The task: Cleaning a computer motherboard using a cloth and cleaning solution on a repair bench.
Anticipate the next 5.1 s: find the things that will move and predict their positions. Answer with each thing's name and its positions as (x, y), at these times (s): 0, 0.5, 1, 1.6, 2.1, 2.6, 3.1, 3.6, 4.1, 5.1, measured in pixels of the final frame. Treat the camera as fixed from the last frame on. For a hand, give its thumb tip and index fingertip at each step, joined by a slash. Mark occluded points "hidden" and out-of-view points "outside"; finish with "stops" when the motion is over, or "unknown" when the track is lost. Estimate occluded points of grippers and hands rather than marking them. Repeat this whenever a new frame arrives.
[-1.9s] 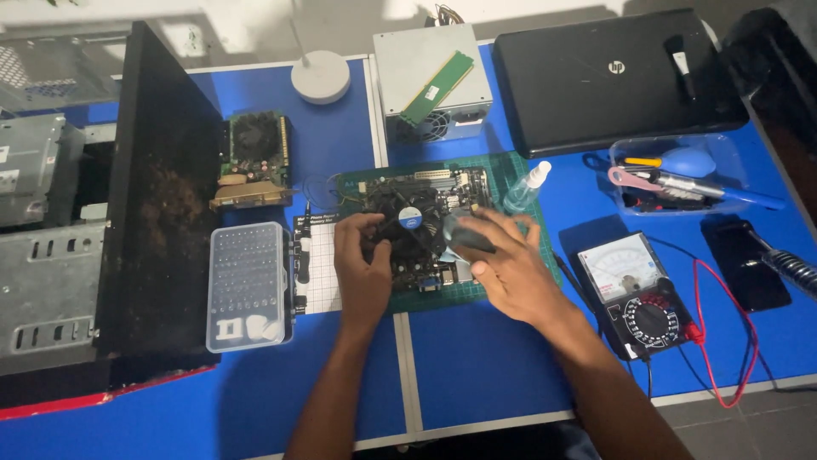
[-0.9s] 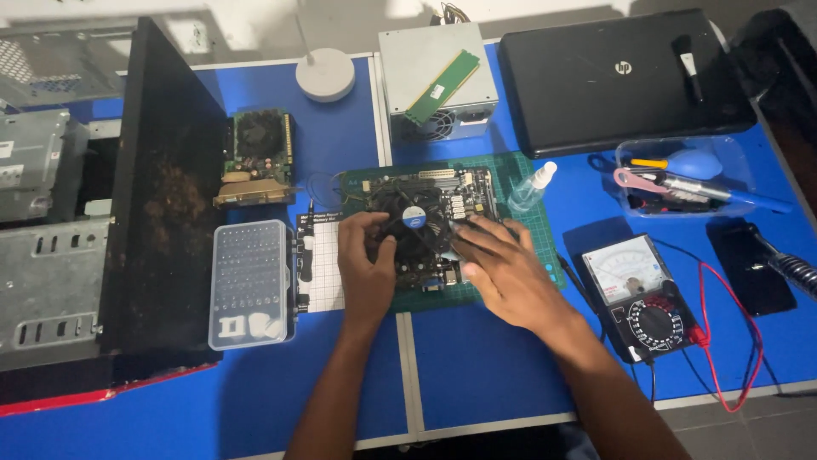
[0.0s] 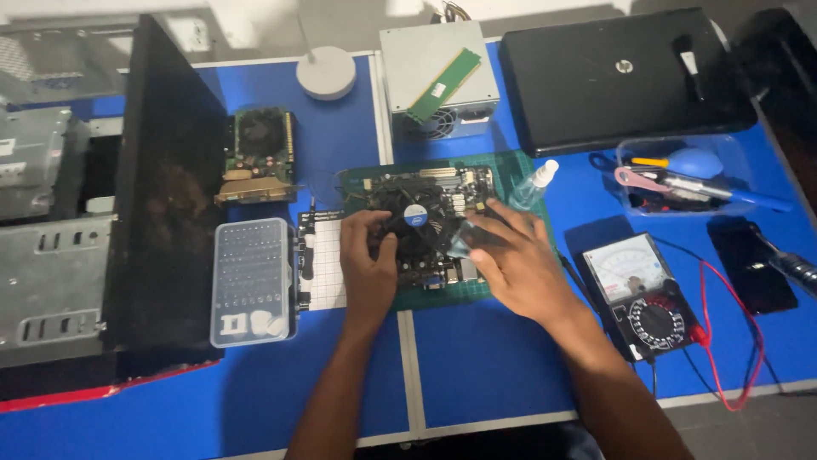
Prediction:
light blue cleaning cloth: (463, 240) (469, 239) (467, 244) (501, 225) (480, 228) (470, 232) (476, 226) (468, 235) (470, 237) (465, 228)
right hand: (468, 250)/(474, 267) (483, 250)/(483, 271) (468, 255)/(473, 264) (494, 226)/(490, 221) (492, 230)/(478, 224) (490, 244)/(460, 217) (493, 236)/(475, 217) (490, 246)/(472, 244) (496, 244)/(477, 245) (486, 236)/(463, 238)

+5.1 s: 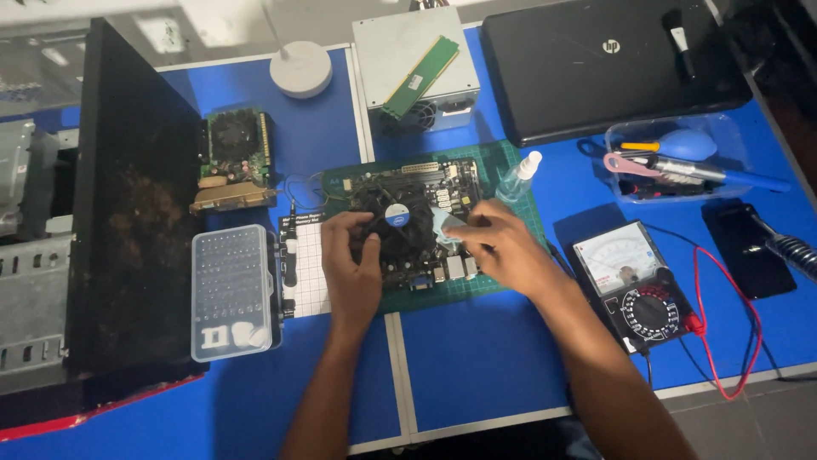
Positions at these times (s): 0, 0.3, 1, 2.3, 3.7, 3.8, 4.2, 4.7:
light blue cleaning cloth: (447, 226) (447, 236) (455, 239) (464, 258) (437, 249) (429, 269) (412, 262) (406, 255)
small clear spray bottle: (517, 179) (517, 179) (517, 179) (517, 179) (517, 179) (517, 179) (517, 179) (535, 187)
left hand: (369, 238)/(370, 215) (369, 239)/(370, 216) (371, 238)/(373, 220) (371, 239)/(373, 226) (430, 279)/(422, 237) (425, 276)/(428, 246) (390, 259)/(406, 242) (387, 253)/(401, 237)
right hand: (469, 233)/(445, 236) (478, 240)/(446, 246) (484, 232)/(453, 231) (489, 243)/(464, 252) (469, 257)/(460, 259) (449, 268)/(441, 276) (523, 167)/(580, 123) (529, 184)/(520, 163)

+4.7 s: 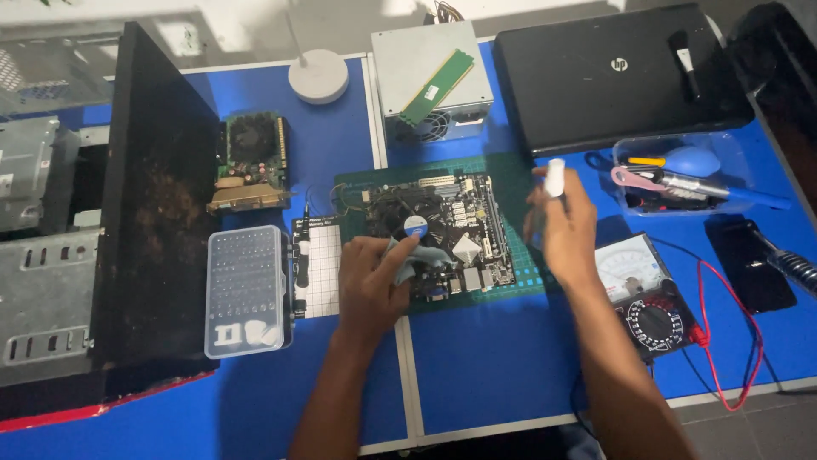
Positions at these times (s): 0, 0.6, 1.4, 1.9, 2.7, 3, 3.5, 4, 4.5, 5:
light blue cleaning cloth: (420, 259) (421, 260) (419, 259) (418, 260) (420, 259) (421, 260) (435, 256) (436, 249) (434, 248) (439, 254)
small clear spray bottle: (546, 198) (535, 230) (520, 234) (523, 239) (531, 258) (536, 215) (542, 190) (530, 188) (542, 180) (542, 179)
left hand: (402, 257)/(416, 242) (398, 256)/(414, 242) (403, 254)/(413, 241) (403, 254)/(413, 241) (402, 254)/(412, 242) (402, 254)/(414, 242) (425, 278)/(421, 227) (444, 285)/(421, 224) (431, 270)/(420, 222) (438, 268)/(436, 235)
right hand: (540, 195)/(532, 174) (533, 210)/(513, 181) (518, 216)/(496, 204) (519, 215)/(498, 212) (521, 242)/(493, 230) (532, 211)/(527, 175) (539, 185)/(549, 167) (521, 189)/(539, 165) (535, 179)/(561, 158) (430, 272)/(437, 240)

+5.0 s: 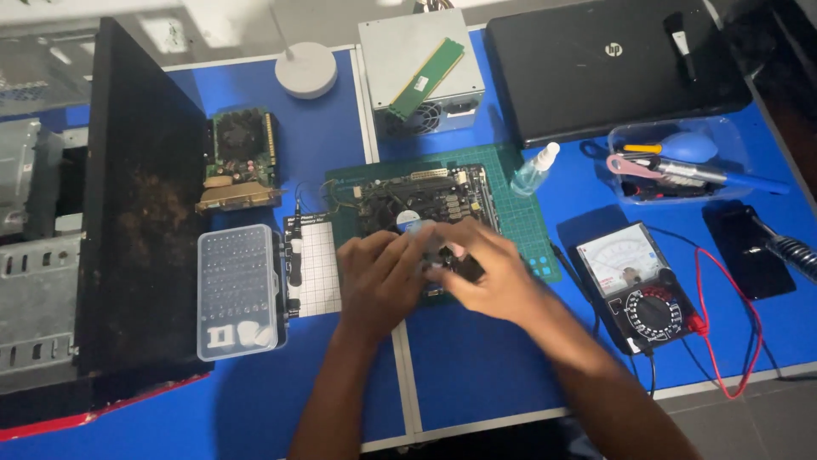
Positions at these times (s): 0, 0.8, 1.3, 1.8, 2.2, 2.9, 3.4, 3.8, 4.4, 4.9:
light blue cleaning cloth: (431, 249) (471, 196) (475, 194) (475, 191) (475, 192) (477, 214) (465, 194) (464, 199) (471, 211) (474, 215)
right hand: (423, 268)/(429, 235) (483, 211)/(476, 196) (471, 216)/(473, 201) (478, 216)/(477, 203) (484, 217)/(477, 205) (485, 229)/(481, 228) (477, 220)/(475, 203) (480, 225)/(473, 213) (496, 233)/(478, 228) (504, 246)/(483, 227)

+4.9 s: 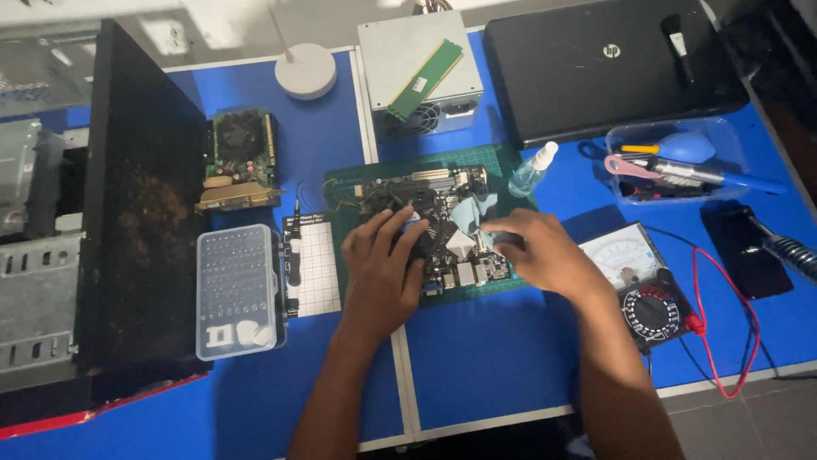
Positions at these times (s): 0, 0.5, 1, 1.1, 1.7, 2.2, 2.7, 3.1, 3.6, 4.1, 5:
light blue cleaning cloth: (471, 215) (464, 227) (469, 230) (471, 234) (473, 235) (474, 233) (472, 215) (472, 221) (477, 216) (476, 203) (475, 179)
right hand: (501, 245)/(480, 227) (495, 265)/(482, 265) (498, 265)/(483, 262) (500, 266)/(488, 265) (500, 258)/(494, 263) (502, 260)/(497, 262) (508, 236)/(479, 223) (503, 229)/(483, 225) (488, 235)/(481, 225) (467, 230)/(478, 209) (460, 203)/(464, 184)

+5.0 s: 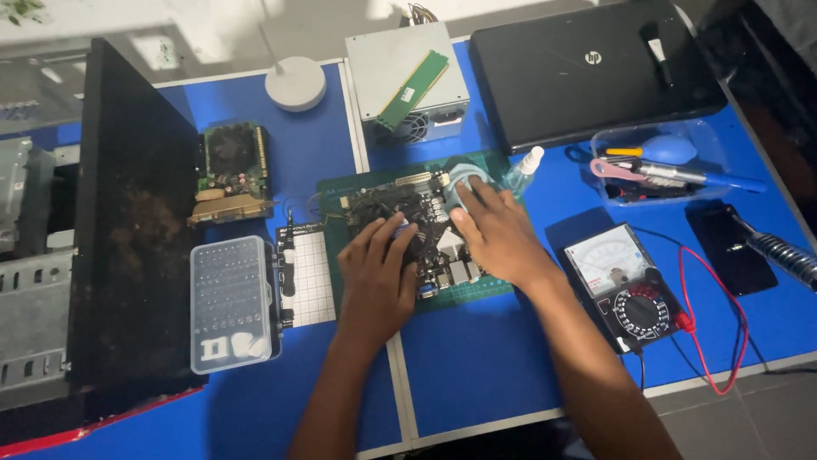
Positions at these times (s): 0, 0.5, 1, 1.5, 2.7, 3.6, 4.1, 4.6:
light blue cleaning cloth: (465, 185) (463, 197) (464, 227) (465, 220) (476, 235) (480, 227) (485, 252) (483, 253)
right hand: (450, 209)/(455, 190) (477, 203)/(464, 218) (477, 215)/(473, 227) (465, 218)/(472, 243) (474, 218)/(493, 254) (480, 234)/(488, 230) (497, 240)/(498, 236) (493, 239)/(495, 238)

